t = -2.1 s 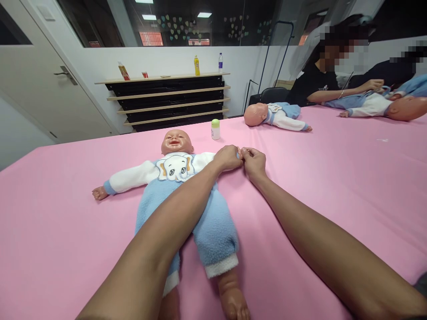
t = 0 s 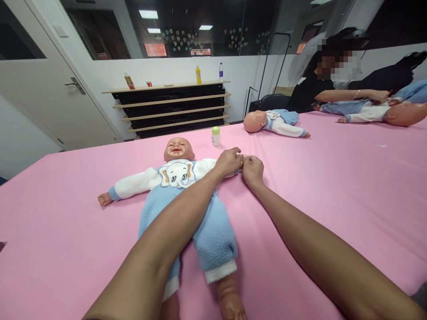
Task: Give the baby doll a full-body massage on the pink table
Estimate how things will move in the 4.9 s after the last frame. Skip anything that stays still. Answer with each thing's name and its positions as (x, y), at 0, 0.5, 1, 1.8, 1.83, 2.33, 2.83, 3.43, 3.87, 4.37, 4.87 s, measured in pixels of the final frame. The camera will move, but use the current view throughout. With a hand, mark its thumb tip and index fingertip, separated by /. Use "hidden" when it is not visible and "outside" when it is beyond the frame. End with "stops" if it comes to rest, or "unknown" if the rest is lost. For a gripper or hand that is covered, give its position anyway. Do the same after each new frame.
baby doll in blue and white elephant romper: (180, 191) (186, 186) (190, 188) (183, 193) (183, 193) (182, 194) (183, 194) (182, 193) (181, 194) (181, 194) (186, 189)
left hand: (240, 155)/(241, 152) (214, 139)/(222, 130) (121, 200)/(119, 188) (110, 179)/(114, 176) (109, 179)/(114, 176) (104, 181)/(118, 180) (103, 182)/(115, 180) (102, 181)/(114, 184) (105, 183)/(111, 174) (107, 183)/(115, 175) (117, 183)/(108, 173)
right hand: (245, 156)/(241, 162) (243, 161)/(242, 158) (240, 161)/(241, 149) (104, 185)/(106, 186) (105, 186)/(106, 185) (106, 178)/(114, 181) unknown

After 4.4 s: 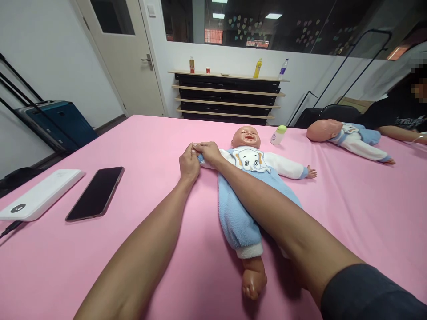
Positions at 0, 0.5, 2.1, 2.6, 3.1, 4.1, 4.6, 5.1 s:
baby doll in blue and white elephant romper: (251, 178) (252, 175) (307, 237) (305, 231) (298, 226) (300, 231) (295, 228) (294, 227)
left hand: (196, 149)/(200, 145) (198, 152)/(192, 142) (373, 314)/(347, 262) (343, 277)/(332, 262) (338, 274)/(326, 251) (340, 289)/(332, 262) (327, 272)/(320, 251) (331, 275)/(321, 253)
right hand: (194, 145)/(195, 150) (207, 138)/(206, 144) outside/(331, 267) (353, 305)/(325, 275) (333, 296)/(321, 262) (361, 315)/(330, 274) (359, 316)/(331, 272) (354, 312)/(331, 270)

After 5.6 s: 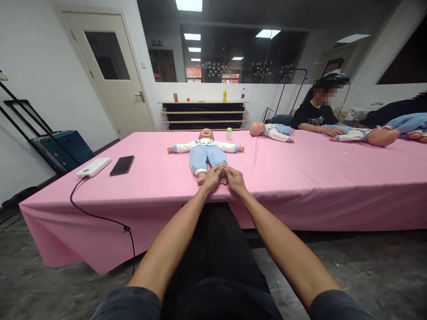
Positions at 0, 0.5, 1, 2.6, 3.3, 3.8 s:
left hand: (225, 167)/(226, 166) (224, 167)/(226, 165) (216, 179)/(216, 169) (198, 171)/(203, 170) (201, 176)/(202, 169) (198, 173)/(202, 169)
right hand: (226, 170)/(223, 165) (227, 170)/(224, 165) (230, 171)/(227, 167) (200, 174)/(200, 172) stops

